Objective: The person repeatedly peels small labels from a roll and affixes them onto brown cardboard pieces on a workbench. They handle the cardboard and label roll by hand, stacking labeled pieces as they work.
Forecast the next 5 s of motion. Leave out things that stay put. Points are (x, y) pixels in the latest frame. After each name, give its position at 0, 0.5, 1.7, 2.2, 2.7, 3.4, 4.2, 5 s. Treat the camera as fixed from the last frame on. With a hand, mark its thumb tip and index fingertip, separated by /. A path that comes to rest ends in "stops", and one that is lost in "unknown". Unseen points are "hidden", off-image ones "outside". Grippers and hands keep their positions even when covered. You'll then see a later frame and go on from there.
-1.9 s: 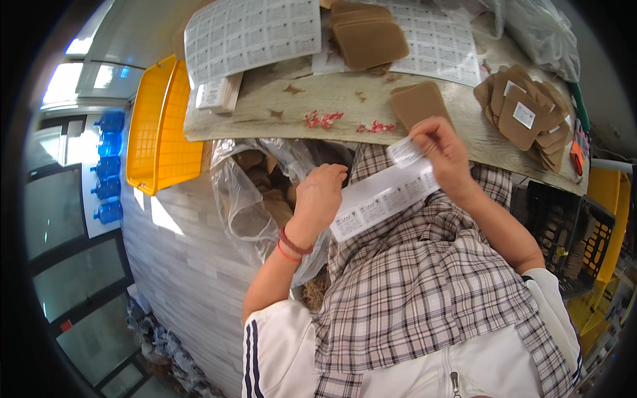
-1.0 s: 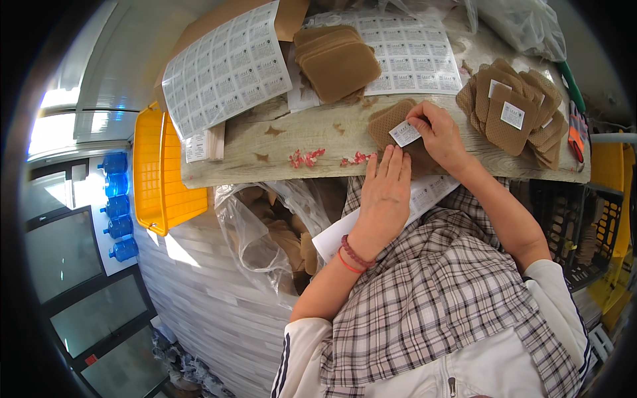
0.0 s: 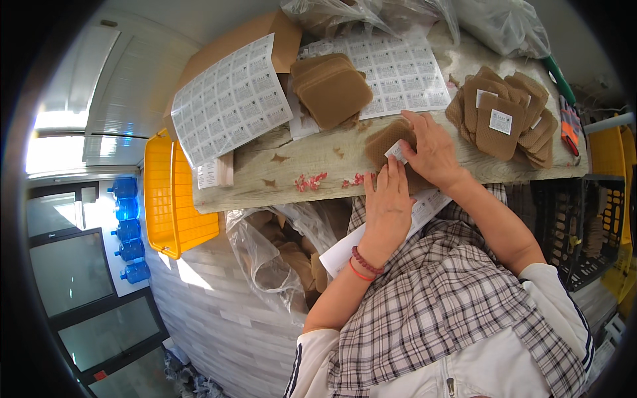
curled white label sheet: (416, 213) (416, 213) (376, 248) (358, 249) (354, 253) (354, 256) stops
brown cardboard piece: (396, 152) (397, 153) (499, 117) stops
small white label: (397, 152) (399, 150) (499, 111) stops
left hand: (412, 201)/(401, 163) (411, 203)/(401, 164) (368, 256)/(362, 232) (400, 220)/(400, 205) (400, 217)/(404, 202) (407, 215)/(406, 203) (408, 211)/(405, 206) (405, 211)/(402, 207)
right hand: (407, 137)/(405, 126) (409, 130)/(408, 126) (426, 222)/(423, 199) (428, 211)/(425, 193) (431, 203)/(428, 195) (434, 207)/(428, 203) (433, 208)/(429, 206) (430, 206)/(424, 200)

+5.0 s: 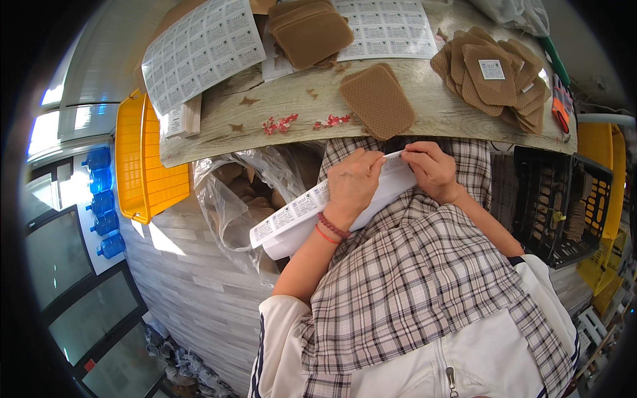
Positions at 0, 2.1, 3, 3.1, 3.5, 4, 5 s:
curled white label sheet: (324, 209) (320, 208) (321, 209) (320, 211) (320, 205) (323, 178) (323, 178)
small white label: hidden hidden hidden hidden (418, 170) (385, 98) (379, 100)
left hand: (383, 160)/(379, 156) (377, 158)/(373, 158) (372, 159)/(369, 156) (368, 159)/(367, 158) (368, 156)/(367, 156) (376, 152)/(378, 150) (375, 152)/(376, 149)
right hand: (410, 158)/(403, 150) (405, 157)/(406, 150) (403, 155)/(403, 151) (403, 158)/(403, 155) (420, 150)/(421, 148) (390, 83)/(389, 82) (386, 87)/(387, 83)

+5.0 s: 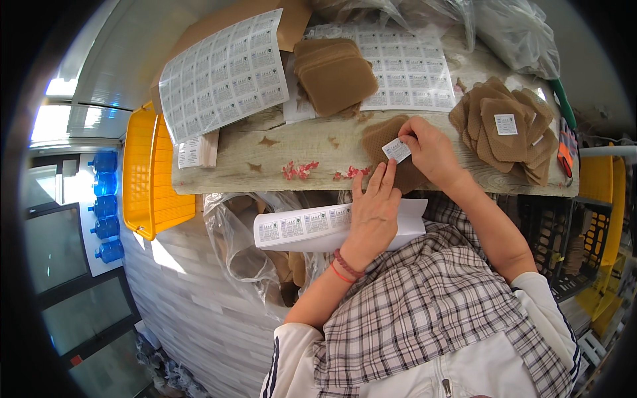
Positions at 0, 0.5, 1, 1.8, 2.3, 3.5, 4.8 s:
curled white label sheet: (338, 226) (338, 226) (338, 226) (358, 233) (358, 240) (348, 223) (348, 223)
brown cardboard piece: (395, 152) (397, 151) (402, 145) (490, 116) stops
small white label: (396, 150) (397, 148) (405, 137) (493, 112) stops
right hand: (404, 137)/(405, 134) (406, 136)/(403, 126) (423, 120)/(425, 118) (418, 201)/(416, 194) (421, 208)/(414, 203) (402, 135)/(404, 133) (405, 125)/(406, 122)

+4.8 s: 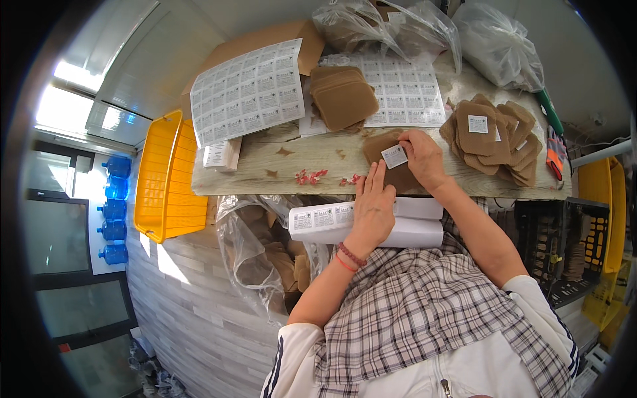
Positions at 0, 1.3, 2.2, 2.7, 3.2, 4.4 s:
curled white label sheet: (350, 223) (363, 237) (386, 215) (386, 215) (386, 215) (394, 215)
brown cardboard piece: (393, 159) (461, 118) (461, 118) (461, 118) (461, 118) hidden
brown cardboard piece: hidden (390, 164) (392, 163) (393, 164) (392, 164) (460, 119)
small white label: (394, 156) (462, 113) (462, 113) (462, 113) (462, 113) hidden
small white label: hidden hidden (396, 158) (396, 160) (395, 162) (464, 115)
left hand: (387, 200)/(388, 197) (378, 212)/(378, 206) (381, 202)/(384, 197) (382, 201)/(385, 195) (386, 201)/(388, 194) (388, 191)/(388, 187)
right hand: (401, 142)/(402, 139) (413, 212)/(406, 207) (403, 148)/(404, 147) (401, 148)/(403, 147) (401, 151)/(399, 146) (458, 136)/(463, 112)

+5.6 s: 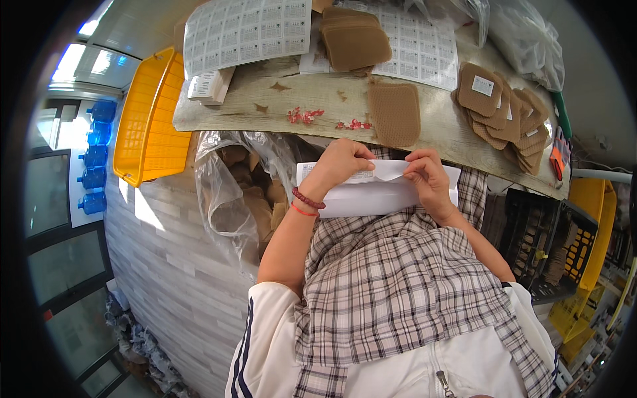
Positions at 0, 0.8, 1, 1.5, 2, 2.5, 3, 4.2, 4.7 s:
curled white label sheet: (376, 191) (385, 177) (385, 177) (385, 177) (385, 177) (385, 177) (410, 176) (391, 195) (389, 195)
brown cardboard piece: (395, 114) (395, 114) (394, 113) (395, 114) (395, 114) (408, 108) (496, 100) stops
small white label: (390, 174) (396, 112) (396, 113) (395, 110) (394, 111) (412, 100) (499, 96) stops
left hand: (370, 167)/(369, 159) (377, 152)/(378, 149) (376, 151)/(379, 148) (374, 151)/(379, 147) (376, 148)/(378, 145) (377, 151)/(377, 147) (399, 151)/(398, 144) (372, 169)/(373, 159) (370, 174)/(370, 164)
right hand: (405, 172)/(407, 169) (407, 100)/(408, 100) (406, 100)/(406, 99) (405, 101)/(406, 99) (405, 101)/(405, 91) (432, 88)/(435, 86) (436, 121)/(434, 107) (397, 167)/(396, 158) (398, 171)/(398, 169)

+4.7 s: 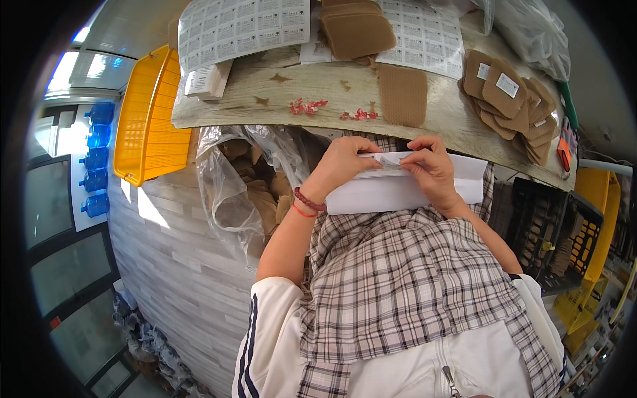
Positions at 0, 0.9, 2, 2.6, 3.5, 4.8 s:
curled white label sheet: (396, 186) (415, 162) stops
small white label: (390, 161) (407, 94) stops
left hand: (376, 164)/(376, 154) (384, 139)/(387, 132) (386, 136)/(389, 130) (385, 132)/(392, 125) stops
right hand: (405, 162)/(405, 159) (418, 88)/(420, 87) (414, 88)/(418, 87) (416, 90)/(416, 85) (414, 95)/(408, 83) (430, 92)/(429, 79)

